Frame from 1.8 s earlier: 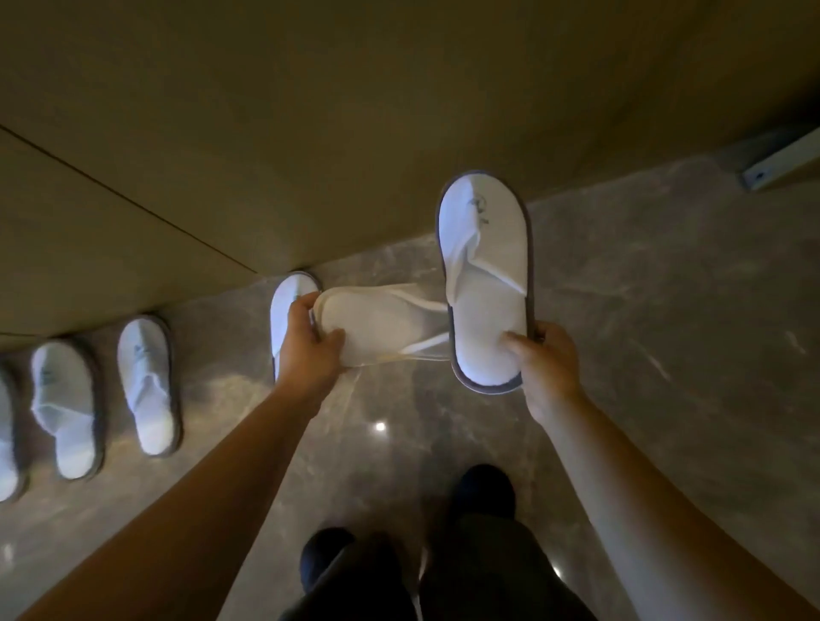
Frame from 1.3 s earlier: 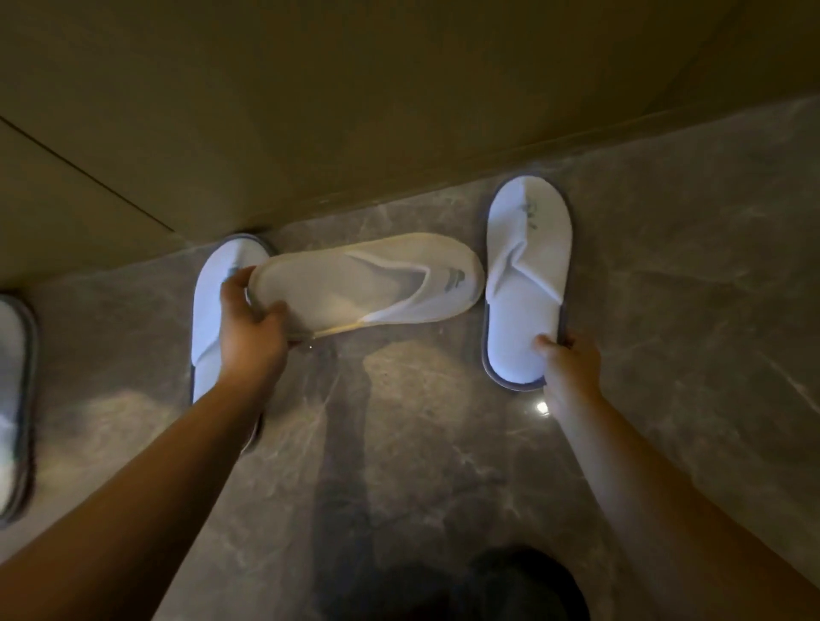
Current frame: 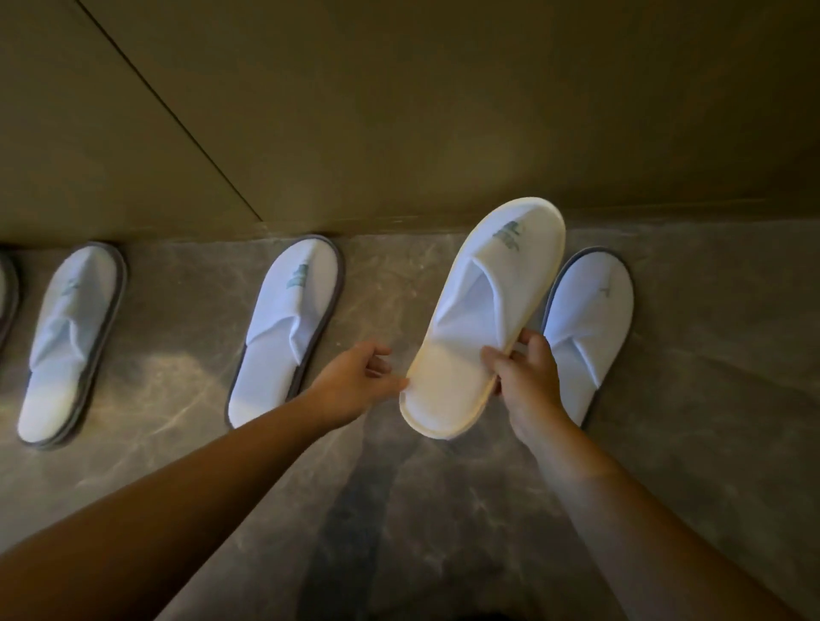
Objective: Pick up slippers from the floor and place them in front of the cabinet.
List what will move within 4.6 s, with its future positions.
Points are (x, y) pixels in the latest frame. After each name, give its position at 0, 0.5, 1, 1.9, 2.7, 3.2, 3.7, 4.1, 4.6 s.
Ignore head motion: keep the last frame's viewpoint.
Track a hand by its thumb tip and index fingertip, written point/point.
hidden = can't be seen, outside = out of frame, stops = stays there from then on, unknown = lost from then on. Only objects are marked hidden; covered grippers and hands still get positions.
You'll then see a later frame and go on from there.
white slipper with gray trim and faint logo: (589, 327) (589, 327) (579, 341) (416, 317) (396, 335) (386, 331) stops
white slipper with cream trim: (483, 318) (397, 334) (470, 350) stops
white slipper with gray trim and green logo: (284, 333) (284, 333) (287, 326) (254, 340) (262, 341) (262, 341) (262, 341) (271, 336) (208, 327)
left hand: (410, 374)/(395, 346) (292, 366)/(251, 314) (309, 392)/(265, 332) (282, 397)/(214, 347) (279, 395)/(214, 347) (260, 405)/(218, 357) (126, 404)/(106, 348) (90, 400)/(42, 349) (104, 392)/(44, 343)
right hand: (477, 344)/(497, 326) (408, 349)/(419, 332) (500, 394)/(557, 381) (393, 410)/(413, 397) (390, 391)/(405, 388) (325, 343)/(348, 323) (230, 374)/(285, 323) (227, 397)/(279, 343) (167, 404)/(212, 346)

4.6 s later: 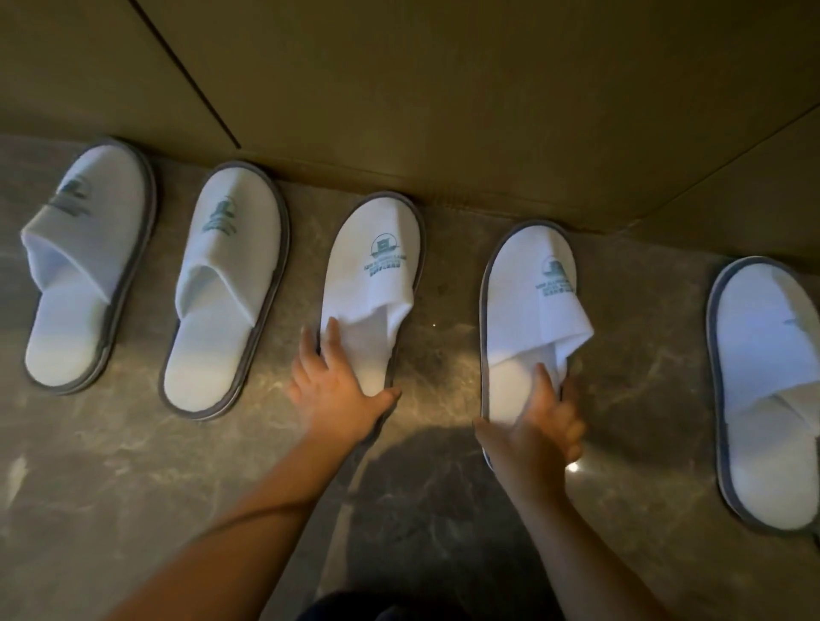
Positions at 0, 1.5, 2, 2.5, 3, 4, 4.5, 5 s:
white slipper with gray trim and faint logo: (769, 394) (769, 394) (769, 394) (769, 394) (762, 394) (650, 359) (599, 352) (559, 381)
white slipper with gray trim and green logo: (532, 335) (563, 345) (448, 319) (447, 329) stops
white slipper with gray trim and green logo: (369, 301) (368, 298) (321, 315) (631, 353) outside (747, 405) (741, 402) (741, 402)
left hand: (397, 388)/(330, 314) (395, 390)/(322, 320) (348, 420)/(263, 345) (607, 478)/(562, 360) (777, 462)/(709, 368) (649, 391)/(622, 364) (563, 390)/(541, 340) (395, 397)/(384, 342)
right hand: (469, 417)/(532, 360) (506, 425)/(582, 372) (404, 397)/(469, 344) (617, 398)/(641, 377) outside (774, 435)/(812, 404) (612, 383)/(651, 343) (561, 401)/(617, 376)

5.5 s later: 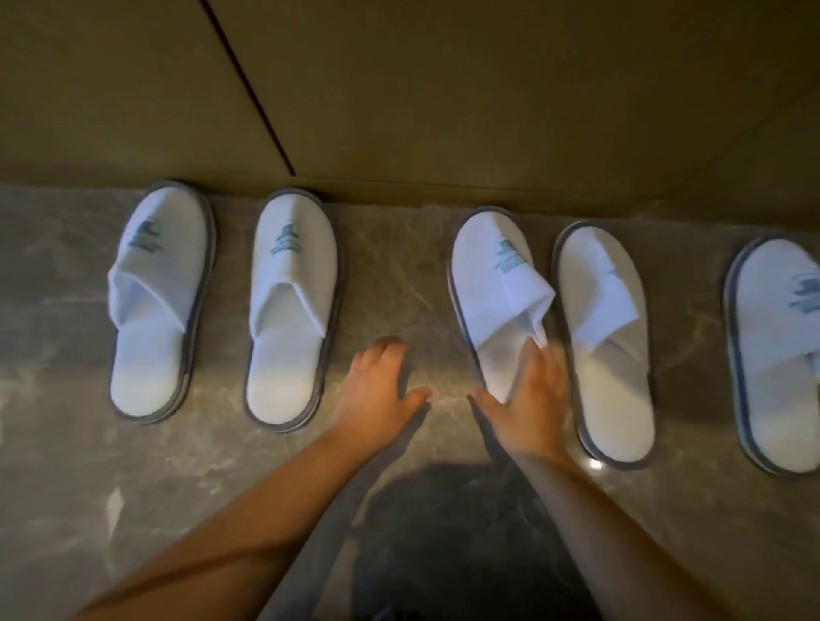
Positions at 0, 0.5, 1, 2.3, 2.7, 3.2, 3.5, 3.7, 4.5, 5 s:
white slipper with gray trim and faint logo: (606, 342) (606, 342) (606, 342) (606, 342) (606, 342) (602, 324) (587, 319) (568, 316) (559, 321) (559, 321)
white slipper with gray trim and green logo: (500, 311) (503, 316) (442, 307) (428, 310) stops
left hand: (429, 380)/(410, 333) (328, 380)/(272, 317) (331, 377)/(277, 316) (330, 385)/(264, 321) (341, 383)/(278, 319) (451, 437)/(430, 353) (449, 433)/(429, 350) (450, 434)/(429, 351) (488, 423)/(460, 334) (615, 434)/(634, 341)
right hand: (470, 384)/(525, 334) (465, 388)/(510, 325) (391, 375)/(454, 319) (382, 407)/(451, 354) (386, 399)/(453, 340) (557, 411)/(629, 364) (550, 406)/(615, 360) (528, 394)/(596, 356) (553, 381)/(608, 346) (807, 401)/outside

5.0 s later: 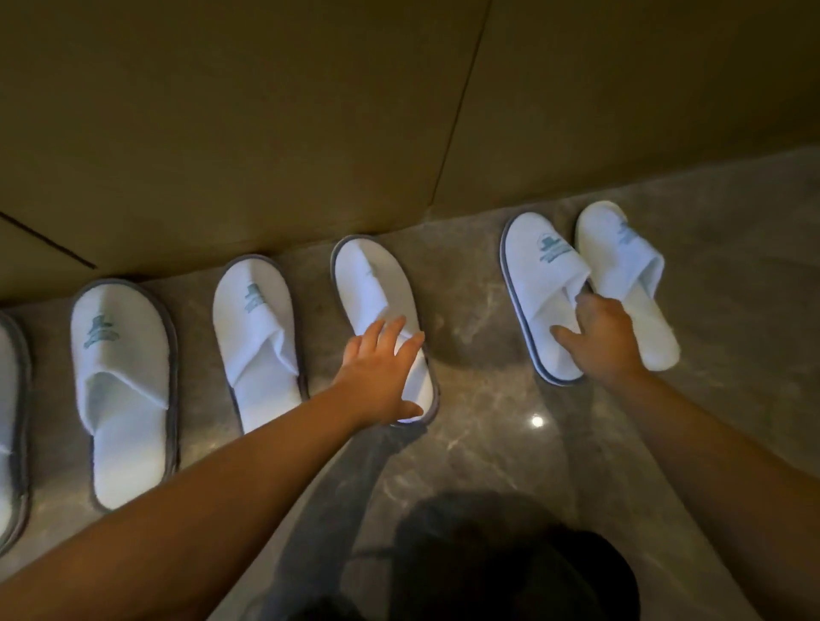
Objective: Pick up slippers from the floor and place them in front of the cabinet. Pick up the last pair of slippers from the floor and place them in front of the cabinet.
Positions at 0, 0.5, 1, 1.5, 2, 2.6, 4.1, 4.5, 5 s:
white slipper with cream trim: (628, 279) (628, 279) (628, 279) (628, 279) (628, 279) (704, 244) hidden hidden hidden
white slipper with gray trim and green logo: (545, 297) (544, 292) (487, 297) stops
left hand: (425, 401)/(422, 324) (420, 425)/(419, 359) (420, 425)/(420, 360) (445, 400)/(439, 341) (558, 340)/(549, 285) (629, 334)/(608, 281) unknown
right hand: (546, 329)/(573, 307) (523, 359)/(558, 313) (474, 366)/(506, 315) (508, 344)/(535, 309) (663, 341)/(702, 306) (691, 311)/(716, 279) unknown

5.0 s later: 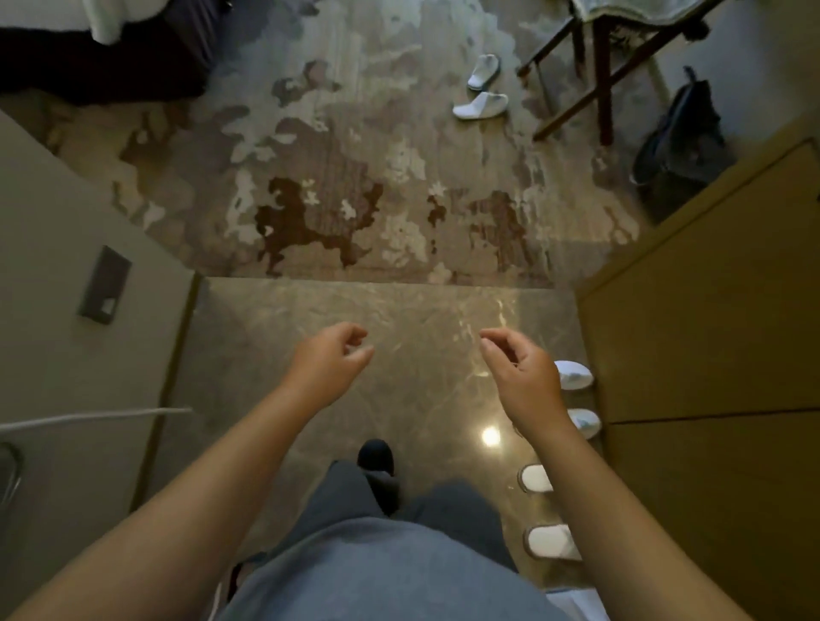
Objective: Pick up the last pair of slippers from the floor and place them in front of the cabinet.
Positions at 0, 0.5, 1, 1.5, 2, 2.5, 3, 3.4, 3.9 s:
white slipper with gray trim and green logo: (483, 72) (483, 72) (483, 72) (483, 72) (483, 72) (483, 72) (483, 72) (484, 72) (483, 46)
white slipper with cream trim: (480, 106) (480, 106) (480, 106) (480, 106) (480, 106) (480, 106) (480, 106) (484, 109) (484, 66)
left hand: (372, 340)/(366, 325) (394, 100)/(389, 96) (360, 2)/(357, 6) outside outside outside (467, 80)/(460, 82) (479, 88)/(470, 83) (468, 53)/(469, 48)
right hand: (482, 339)/(473, 330) (482, 131)/(475, 130) outside outside outside outside/(491, 0) (468, 108)/(483, 118) (471, 113)/(482, 122) (479, 75)/(484, 75)

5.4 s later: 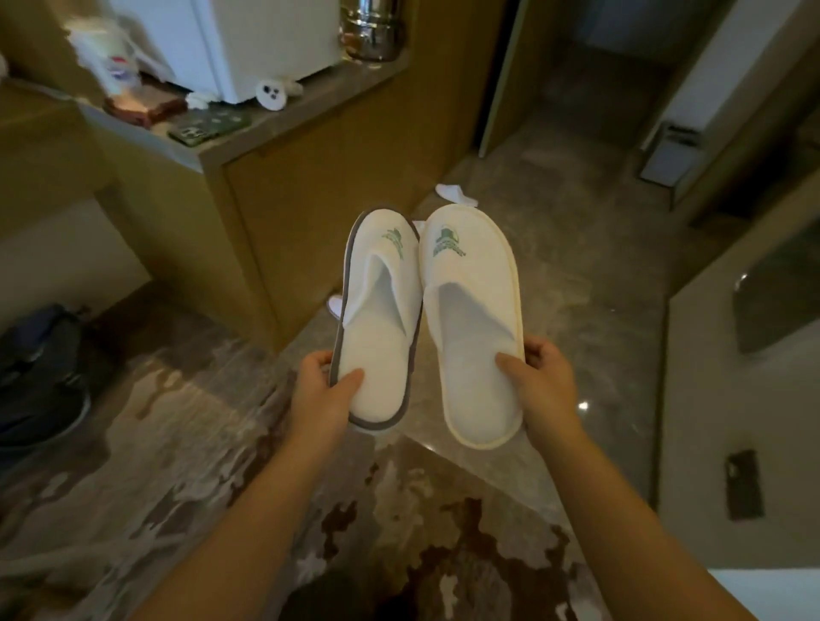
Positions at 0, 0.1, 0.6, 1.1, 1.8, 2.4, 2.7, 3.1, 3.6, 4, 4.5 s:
white slipper with gray trim and green logo: (378, 318) (415, 288) (499, 148) (551, 97) (507, 82) (472, 146) (460, 176) (456, 186) (452, 177) (443, 204) (439, 217)
white slipper with cream trim: (473, 327) (501, 297) (549, 164) (589, 110) (534, 85) (489, 149) (477, 181) (471, 187) stops
left hand: (357, 365)/(339, 352) (394, 327)/(376, 318) (481, 170)/(471, 167) (537, 110)/(530, 109) (500, 87)/(495, 93) (472, 154)/(468, 151) (461, 185)/(459, 182) (458, 196)/(454, 198) (454, 191)/(449, 192) (445, 229)/(431, 230) (446, 239)/(428, 235)
right hand: (496, 355)/(507, 339) (521, 322)/(531, 308) (563, 178)/(570, 173) (600, 115)/(602, 115) (543, 84)/(544, 86) (497, 148)/(495, 150) (485, 183)/(482, 183) (477, 187)/(478, 186) (455, 184)/(455, 185) (448, 213)/(447, 210) (445, 226)/(443, 215)

